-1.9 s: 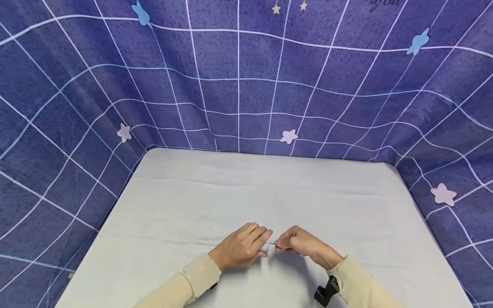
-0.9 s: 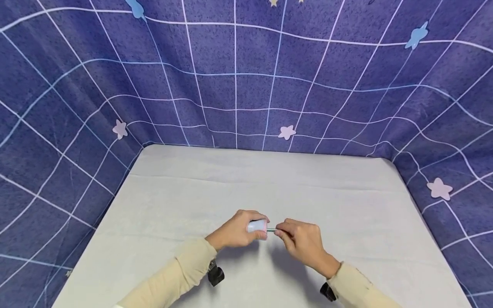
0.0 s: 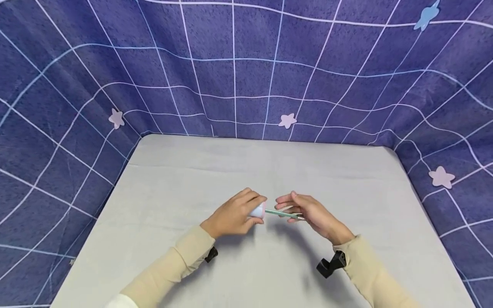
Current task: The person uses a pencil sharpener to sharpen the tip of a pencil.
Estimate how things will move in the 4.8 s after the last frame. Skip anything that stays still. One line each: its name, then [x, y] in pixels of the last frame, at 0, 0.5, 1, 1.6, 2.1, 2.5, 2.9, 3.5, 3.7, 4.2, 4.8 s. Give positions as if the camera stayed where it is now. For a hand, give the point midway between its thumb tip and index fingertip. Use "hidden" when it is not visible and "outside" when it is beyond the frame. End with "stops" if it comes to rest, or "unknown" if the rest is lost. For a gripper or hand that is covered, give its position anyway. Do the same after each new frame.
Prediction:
light blue and pink pencil sharpener: [257, 210] [257, 204] [260, 212] [266, 225] [258, 207] [259, 219] [265, 226] [264, 219] [261, 214] [257, 210] [264, 216]
green striped pencil: [281, 214] [279, 209] [278, 214] [277, 223] [278, 209] [278, 219] [277, 224] [277, 217] stops
left hand: [261, 211] [262, 209] [267, 215] [267, 222] [264, 209] [266, 217] [268, 225] [263, 216] stops
right hand: [277, 198] [272, 211] [274, 217] [274, 227] [275, 208] [276, 218] [275, 229] [274, 222] [272, 216] [273, 209] [274, 218]

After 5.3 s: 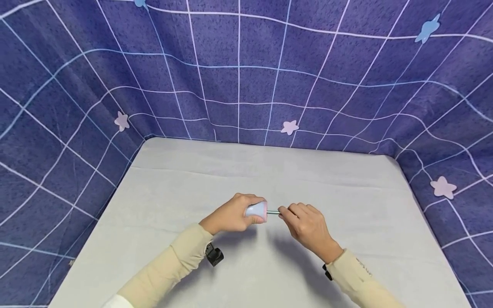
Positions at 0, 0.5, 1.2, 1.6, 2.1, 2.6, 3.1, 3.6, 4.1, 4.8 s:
light blue and pink pencil sharpener: [257, 210] [267, 231] [259, 212] [265, 225] [262, 218] [259, 218] [269, 242] [261, 217] [266, 234] [258, 220]
green striped pencil: [277, 212] [279, 229] [276, 214] [278, 225] [280, 218] [276, 220] [278, 237] [278, 216] [280, 234] [279, 221]
left hand: [260, 215] [266, 227] [262, 213] [265, 225] [261, 217] [262, 221] [269, 230] [263, 216] [267, 233] [262, 221]
right hand: [275, 211] [276, 233] [276, 213] [275, 229] [273, 223] [274, 220] [276, 243] [277, 217] [275, 239] [277, 223]

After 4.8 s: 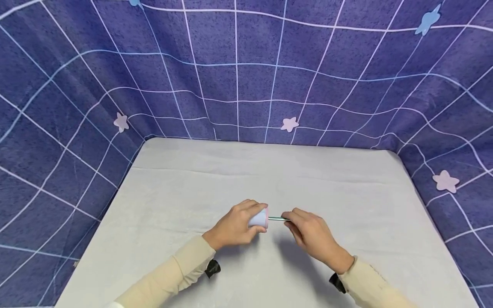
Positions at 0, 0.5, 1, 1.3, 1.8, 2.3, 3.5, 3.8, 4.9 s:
light blue and pink pencil sharpener: [259, 218] [261, 225] [266, 228] [258, 215] [257, 215] [265, 228] [271, 231] [262, 218] [259, 212]
green striped pencil: [280, 219] [279, 226] [279, 229] [278, 215] [275, 217] [277, 227] [282, 230] [281, 218] [278, 212]
left hand: [263, 219] [267, 226] [267, 226] [262, 215] [262, 218] [265, 225] [271, 226] [264, 217] [262, 212]
right hand: [278, 221] [276, 228] [278, 234] [275, 220] [273, 218] [274, 231] [281, 234] [276, 221] [275, 215]

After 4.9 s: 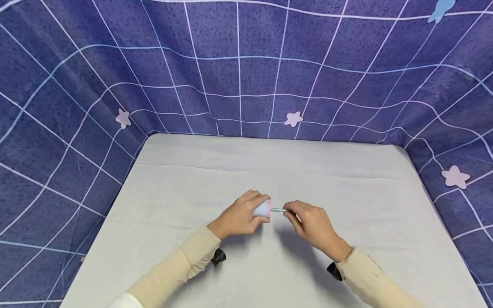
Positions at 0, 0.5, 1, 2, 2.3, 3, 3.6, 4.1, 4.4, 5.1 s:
light blue and pink pencil sharpener: [262, 210] [264, 214] [266, 216] [270, 234] [261, 220] [267, 217] [266, 213] [262, 208] [264, 221] [264, 211]
green striped pencil: [281, 210] [280, 215] [285, 216] [282, 233] [281, 220] [285, 219] [285, 212] [281, 209] [278, 218] [282, 209]
left hand: [266, 209] [269, 216] [267, 215] [272, 232] [264, 220] [273, 218] [268, 210] [268, 210] [267, 217] [266, 208]
right hand: [278, 212] [275, 218] [278, 220] [280, 236] [275, 226] [280, 219] [278, 215] [279, 210] [274, 221] [280, 210]

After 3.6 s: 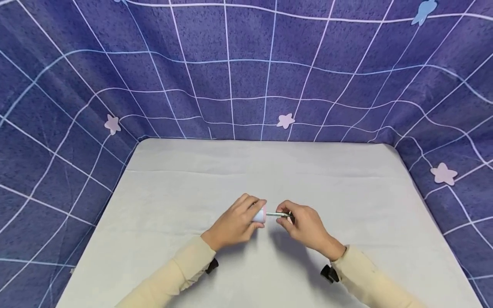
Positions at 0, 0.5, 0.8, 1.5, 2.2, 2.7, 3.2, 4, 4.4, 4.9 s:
light blue and pink pencil sharpener: [259, 216] [255, 212] [257, 224] [257, 214] [266, 236] [260, 219] [256, 220] [262, 232] [256, 214] [258, 226]
green striped pencil: [278, 215] [274, 211] [272, 221] [275, 212] [276, 231] [278, 216] [276, 222] [273, 229] [275, 215] [275, 225]
left hand: [261, 213] [261, 213] [260, 220] [259, 211] [266, 230] [261, 215] [262, 221] [263, 227] [260, 215] [264, 225]
right hand: [271, 218] [272, 213] [267, 224] [273, 213] [273, 236] [273, 219] [276, 220] [271, 235] [275, 214] [270, 226]

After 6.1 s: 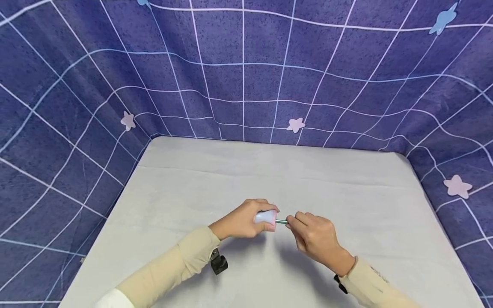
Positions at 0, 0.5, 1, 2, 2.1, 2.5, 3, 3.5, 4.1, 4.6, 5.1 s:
light blue and pink pencil sharpener: [266, 218] [272, 231] [261, 211] [269, 228] [267, 220] [264, 212] [273, 238] [265, 212] [262, 211] [276, 234] [267, 213]
green striped pencil: [283, 222] [283, 230] [281, 214] [289, 226] [287, 220] [284, 215] [285, 237] [285, 212] [281, 214] [287, 230] [287, 212]
left hand: [272, 220] [272, 230] [268, 214] [272, 224] [269, 218] [271, 214] [275, 235] [269, 211] [268, 214] [278, 229] [270, 212]
right hand: [281, 221] [280, 235] [281, 214] [279, 230] [280, 224] [284, 215] [282, 239] [283, 214] [281, 214] [283, 232] [284, 214]

